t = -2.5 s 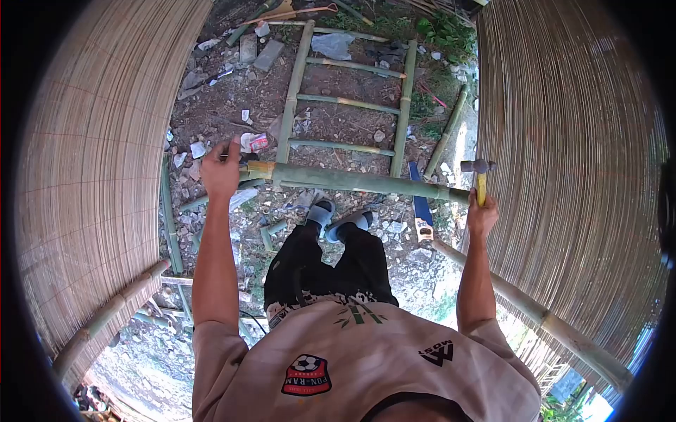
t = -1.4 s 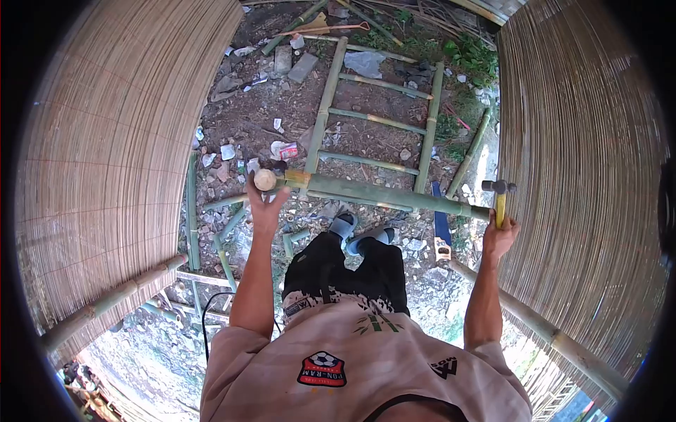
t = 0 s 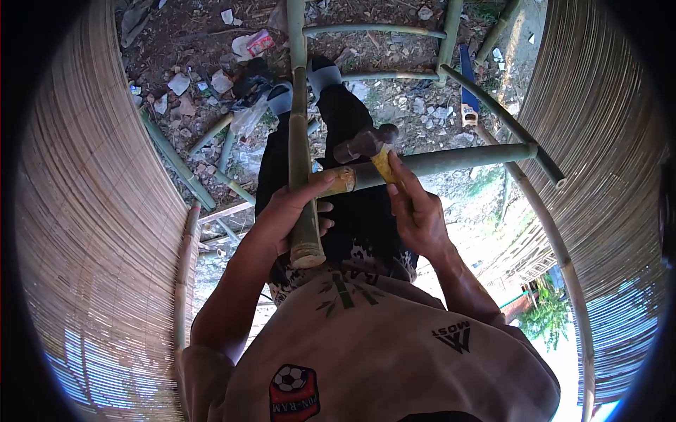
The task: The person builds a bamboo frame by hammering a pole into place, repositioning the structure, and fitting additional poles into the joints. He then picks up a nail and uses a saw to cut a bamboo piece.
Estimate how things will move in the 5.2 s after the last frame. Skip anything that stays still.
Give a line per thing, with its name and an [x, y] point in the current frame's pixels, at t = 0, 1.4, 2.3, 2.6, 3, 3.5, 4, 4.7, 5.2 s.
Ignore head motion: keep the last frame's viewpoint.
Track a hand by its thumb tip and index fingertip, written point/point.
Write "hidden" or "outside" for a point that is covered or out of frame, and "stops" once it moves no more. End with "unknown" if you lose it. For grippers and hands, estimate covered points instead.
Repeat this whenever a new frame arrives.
yellow-handled hammer: [382, 160] [380, 112] [379, 94] [383, 97] [487, 162] [489, 255] [588, 189] [566, 170] [585, 148]
green bamboo frame: [375, 42] [371, 40] [371, 37] [370, 37] [380, 13] [383, 6] [388, 1] stops
left hand: [329, 180]/[323, 191] [344, 178]/[332, 185] [338, 186]/[328, 190] [339, 187]/[330, 193] [332, 174]/[319, 189] [308, 148]/[320, 164] [299, 194]/[283, 182] [271, 175]/[268, 175] [249, 207]/[252, 186]
right hand: [392, 195]/[394, 158] [393, 146]/[391, 111] [386, 131]/[382, 91] [395, 126]/[395, 86] [470, 173]/[470, 184] [474, 256]/[466, 263] [579, 186]/[579, 192] [562, 176]/[555, 174] [579, 152]/[577, 160]

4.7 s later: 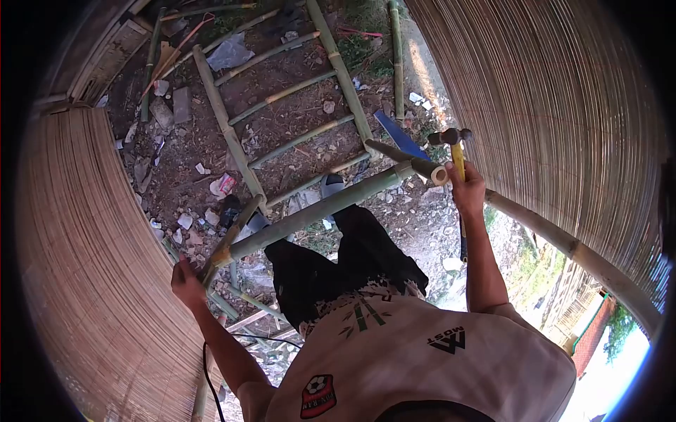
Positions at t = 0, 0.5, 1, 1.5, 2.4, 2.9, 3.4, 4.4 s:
yellow-handled hammer: [456, 154] [443, 114] [435, 125] [437, 114] [438, 115] [433, 117] [440, 118] [188, 271]
left hand: [180, 256]/[190, 261] [167, 267]/[180, 265] [163, 246]/[177, 251] [163, 242]/[176, 247] [160, 262]/[173, 262] [160, 260]/[174, 259] outside outside
right hand: [449, 164]/[451, 169] [435, 125]/[452, 133] [427, 132]/[439, 140] [429, 121]/[441, 132] [431, 122]/[443, 133] [428, 125]/[441, 138] [428, 132]/[442, 136] [183, 291]/[202, 289]

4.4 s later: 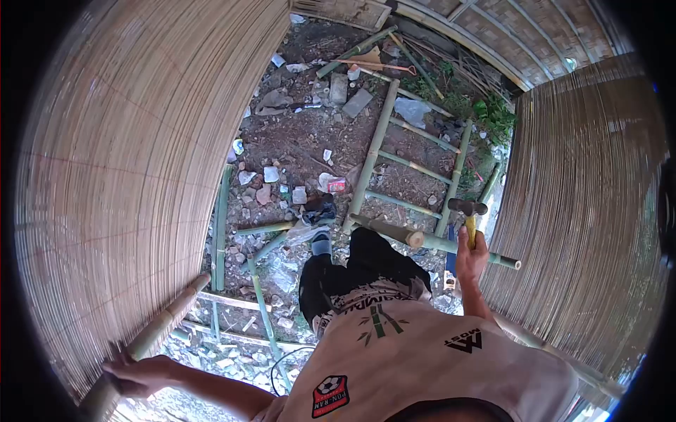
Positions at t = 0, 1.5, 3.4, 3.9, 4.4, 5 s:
yellow-handled hammer: [469, 223] [349, 78] [365, 79] stops
green bamboo frame: [412, 174] [412, 174] hidden [389, 193] [387, 181] [390, 178]
left hand: [102, 360]/[104, 358] outside unknown
right hand: [465, 230]/[466, 238] [367, 39]/[354, 52] unknown

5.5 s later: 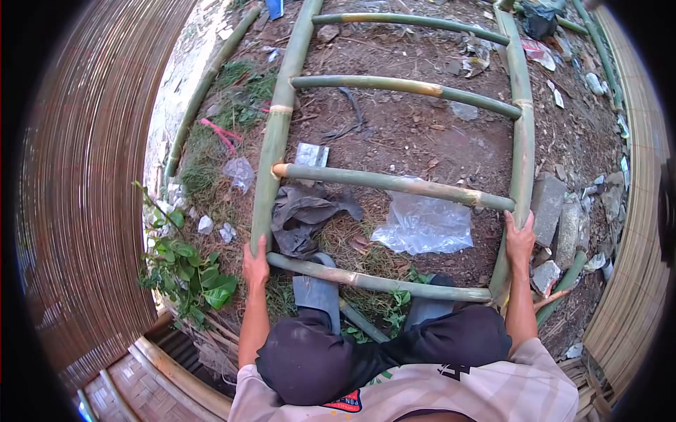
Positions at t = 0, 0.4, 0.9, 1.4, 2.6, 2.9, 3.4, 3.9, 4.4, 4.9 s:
green bamboo frame: [407, 88] [406, 88] [410, 87] [409, 91] [423, 84] [426, 85] [425, 84] [424, 84] [421, 83] [430, 96]
dark gray cloth: [306, 215] [306, 215] [326, 232] [213, 202] stops
left hand: [263, 238]/[250, 242] [269, 234]/[248, 231] [281, 241]/[293, 227] [258, 258]/[242, 251] [260, 241]/[249, 237] [261, 242]/[248, 238] [264, 240]/[249, 239] [265, 241]/[249, 240] [269, 239]/[246, 238] [326, 99]/[294, 101]
right hand: [508, 212]/[527, 209] [508, 213]/[526, 209] [508, 211]/[527, 208] [500, 260]/[518, 251] [494, 261]/[513, 258] [494, 261]/[513, 259] [493, 262]/[511, 261] [493, 261]/[511, 261] [493, 262]/[511, 262] [507, 138]/[525, 141]

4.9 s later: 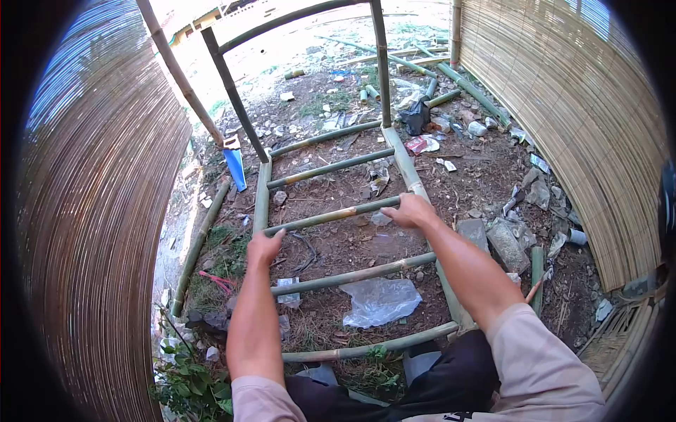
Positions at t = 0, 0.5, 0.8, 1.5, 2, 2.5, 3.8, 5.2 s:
left hand: [284, 235]/[268, 242] [307, 271]/[293, 270] [311, 264]/[299, 264] [324, 263]/[310, 259] stops
right hand: [384, 214]/[404, 210] [382, 270]/[393, 263] [362, 275]/[372, 265] [364, 273]/[375, 259] [362, 273]/[374, 257] stops

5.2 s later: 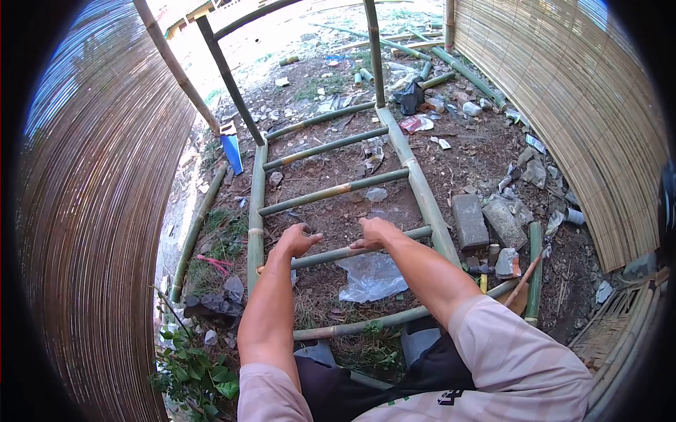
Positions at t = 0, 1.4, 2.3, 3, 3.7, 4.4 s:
green bamboo frame: [335, 191] [335, 191] [349, 188] stops

